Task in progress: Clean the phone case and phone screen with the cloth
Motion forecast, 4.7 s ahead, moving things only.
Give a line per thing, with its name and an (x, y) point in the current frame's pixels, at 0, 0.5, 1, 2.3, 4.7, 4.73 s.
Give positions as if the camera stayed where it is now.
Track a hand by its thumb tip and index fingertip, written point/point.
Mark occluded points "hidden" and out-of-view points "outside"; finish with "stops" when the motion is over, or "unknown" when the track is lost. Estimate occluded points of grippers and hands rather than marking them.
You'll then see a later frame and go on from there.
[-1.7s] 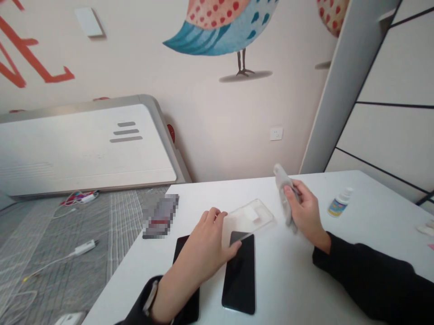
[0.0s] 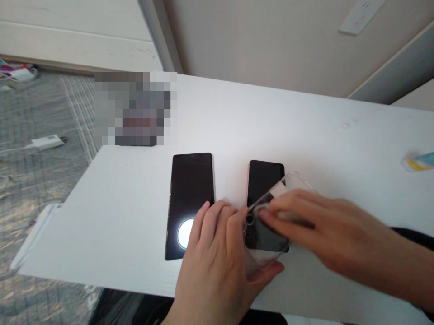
gray cleaning cloth: (278, 214) (270, 203) (266, 245) (261, 228) (332, 211) (335, 225)
left hand: (276, 255)/(248, 213) (271, 259)/(246, 212) (264, 252)/(245, 211) (251, 245)/(247, 212) unknown
right hand: (286, 231)/(261, 225) (267, 232)/(250, 225) (295, 230)/(283, 246) (282, 225)/(270, 231) (332, 239)/(308, 224) (327, 244)/(303, 232)

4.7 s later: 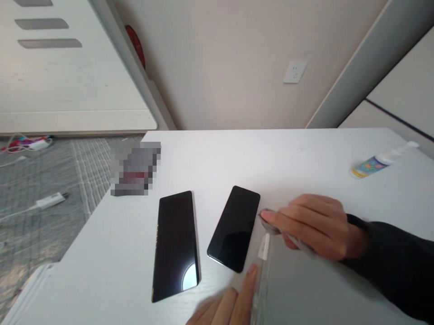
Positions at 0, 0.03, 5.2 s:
gray cleaning cloth: (278, 229) (282, 241) (306, 300)
right hand: (279, 253)/(263, 243) (276, 259)/(260, 251) outside/(292, 316)

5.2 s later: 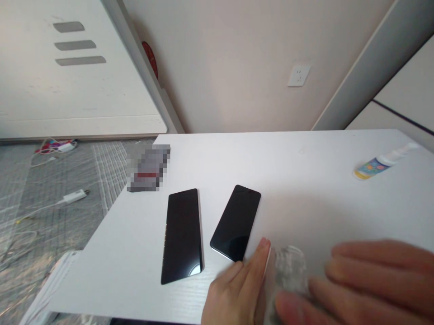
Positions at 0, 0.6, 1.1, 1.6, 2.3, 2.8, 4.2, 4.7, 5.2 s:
gray cleaning cloth: (293, 280) (328, 171) (309, 205) (255, 297) (287, 224) (259, 282) (262, 305) (285, 282) (306, 259)
clear phone case: hidden (292, 260) (275, 250) (271, 249) (269, 256) (270, 248) hidden hidden (279, 291)
right hand: (307, 302)/(280, 293) (325, 158)/(305, 163) (324, 202)/(285, 186) (280, 304)/(251, 292) (309, 230)/(281, 212) (291, 265)/(258, 252) (277, 289)/(251, 268) unknown

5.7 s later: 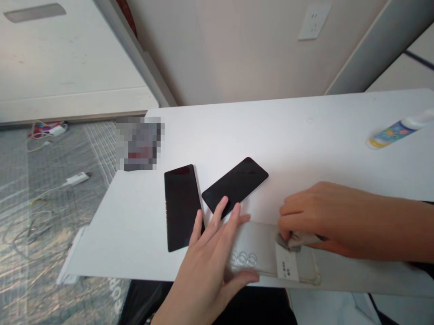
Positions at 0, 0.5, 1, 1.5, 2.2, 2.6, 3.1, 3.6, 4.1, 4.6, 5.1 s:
gray cleaning cloth: (296, 241) (309, 244) (300, 262) (276, 234) (278, 268) (304, 217) (308, 213) (293, 228) (275, 246) (271, 259) (312, 192)
clear phone case: (273, 253) (274, 247) (272, 246) (280, 247) (267, 250) (285, 242) (286, 241) (288, 244) (288, 253) (282, 256) (280, 257)
left hand: (250, 267)/(240, 209) (262, 280)/(232, 203) (256, 272)/(236, 204) (258, 273)/(228, 208) (256, 271)/(231, 207) (255, 266)/(237, 206) (255, 265)/(237, 203) (256, 267)/(236, 204) (256, 267)/(239, 205) (254, 266)/(243, 209) (229, 260)/(238, 227)
right hand: (304, 233)/(293, 249) (311, 234)/(299, 256) (298, 253)/(289, 278) (274, 227)/(247, 230) (285, 246)/(273, 270) (300, 217)/(289, 236) (310, 207)/(292, 229) unknown

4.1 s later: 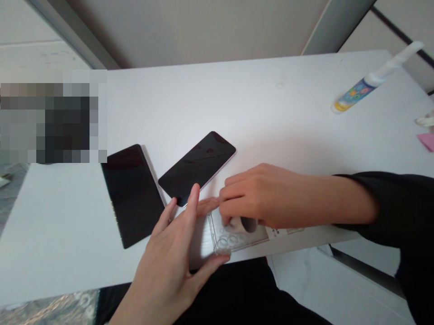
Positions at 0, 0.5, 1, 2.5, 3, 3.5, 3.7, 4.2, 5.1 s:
gray cleaning cloth: (243, 224) (238, 238) (268, 155) hidden (211, 225) (223, 212) (228, 207) (267, 189) (266, 96)
clear phone case: (254, 229) (248, 233) (244, 237) (250, 218) (243, 226) (251, 219) (239, 228) (250, 218) (247, 230)
black smartphone with rounded corners: (198, 168) (198, 168) (198, 168) (198, 168) (198, 168) (198, 168) (198, 168) (198, 168) (214, 165)
left hand: (225, 248)/(196, 188) (223, 247)/(202, 192) (182, 255)/(200, 213) (230, 250)/(212, 196) (231, 251)/(210, 193) (233, 253)/(213, 194) (230, 253)/(211, 194) (232, 253)/(214, 196) (188, 243)/(218, 228)
right hand: (243, 206)/(237, 221) (236, 220)/(228, 233) (231, 151)/(225, 167) unknown

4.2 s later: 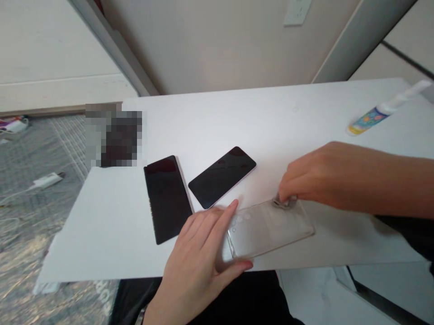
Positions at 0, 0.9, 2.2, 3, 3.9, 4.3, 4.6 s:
gray cleaning cloth: (284, 201) (284, 119) stops
clear phone case: (269, 227) (265, 238) (257, 236) (233, 213) (250, 230) (252, 227) (253, 228)
black smartphone with rounded corners: (222, 177) (236, 176) (243, 171) (275, 194) (254, 224) stops
left hand: (250, 259)/(238, 203) (211, 244)/(238, 233) (258, 267)/(264, 253) (241, 266)/(204, 213) (239, 267)/(225, 211) (235, 258)/(239, 226) (245, 263)/(245, 229)
right hand: (295, 180)/(288, 196) (246, 192)/(234, 162) (253, 188)/(240, 154) (298, 200)/(265, 180) (276, 229)/(240, 205) (288, 210)/(251, 178) (264, 186)/(260, 182)

